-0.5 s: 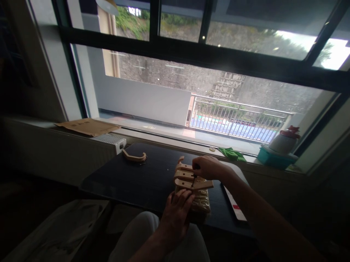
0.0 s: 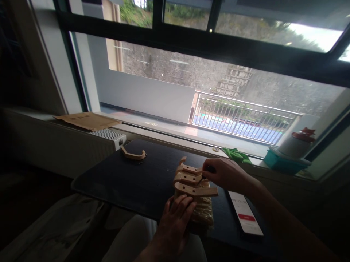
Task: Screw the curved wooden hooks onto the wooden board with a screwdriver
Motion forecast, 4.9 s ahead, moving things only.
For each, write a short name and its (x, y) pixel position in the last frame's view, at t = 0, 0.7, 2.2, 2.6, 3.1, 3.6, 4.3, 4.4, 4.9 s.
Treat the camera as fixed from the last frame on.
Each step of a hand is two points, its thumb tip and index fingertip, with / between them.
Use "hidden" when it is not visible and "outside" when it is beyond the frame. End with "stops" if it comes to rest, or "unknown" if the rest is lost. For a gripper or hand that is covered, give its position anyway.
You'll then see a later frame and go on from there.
small black-handled screwdriver: (205, 175) (198, 178) (199, 179) (199, 180) stops
right hand: (204, 173)/(204, 174) (195, 170)/(202, 177) (196, 168)/(203, 177) (196, 180)/(202, 182) (195, 177)/(200, 180) (197, 181)/(199, 182) (197, 181)/(200, 181) (197, 180)/(202, 181) (197, 180)/(199, 180)

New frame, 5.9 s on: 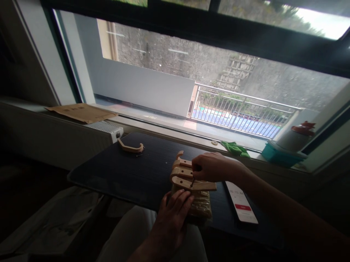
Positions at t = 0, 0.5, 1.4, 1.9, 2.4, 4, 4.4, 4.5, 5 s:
left hand: (179, 219)/(195, 197) (179, 220)/(194, 198) (178, 222)/(194, 199) (176, 223)/(192, 197) (173, 214)/(186, 191) (185, 214)/(192, 198) (188, 205)/(193, 198) (187, 204)/(193, 198) (185, 205)/(192, 197)
right hand: (195, 174)/(197, 175) (196, 171)/(199, 174) (199, 175)/(199, 176) (196, 172)/(198, 173) (196, 172)/(196, 173) (201, 178)/(202, 181) (203, 176)/(207, 181) (204, 172)/(209, 178) (203, 173)/(209, 179)

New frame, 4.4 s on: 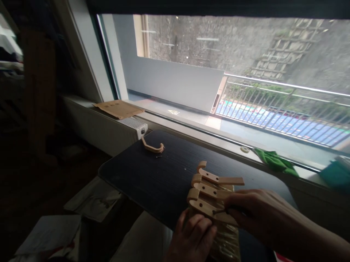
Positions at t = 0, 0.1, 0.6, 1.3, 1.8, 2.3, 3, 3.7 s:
small black-handled screwdriver: (229, 210) (231, 204) (230, 204) (227, 203) (226, 203) (217, 204) (219, 206) (220, 205)
left hand: (209, 239)/(216, 230) (208, 238)/(216, 229) (205, 236)/(215, 228) (206, 235)/(214, 228) (207, 242)/(216, 229) (202, 251)/(217, 230) stops
right hand: (234, 209)/(240, 220) (236, 205)/(243, 217) (235, 205)/(243, 217) (233, 208)/(233, 216) (232, 203)/(233, 206) (219, 200)/(221, 208) (223, 201)/(225, 210) (224, 201)/(226, 209)

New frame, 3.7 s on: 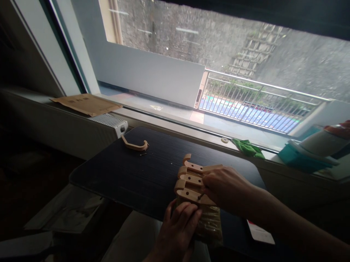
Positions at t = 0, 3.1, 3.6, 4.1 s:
small black-handled screwdriver: (203, 191) hidden hidden (211, 197)

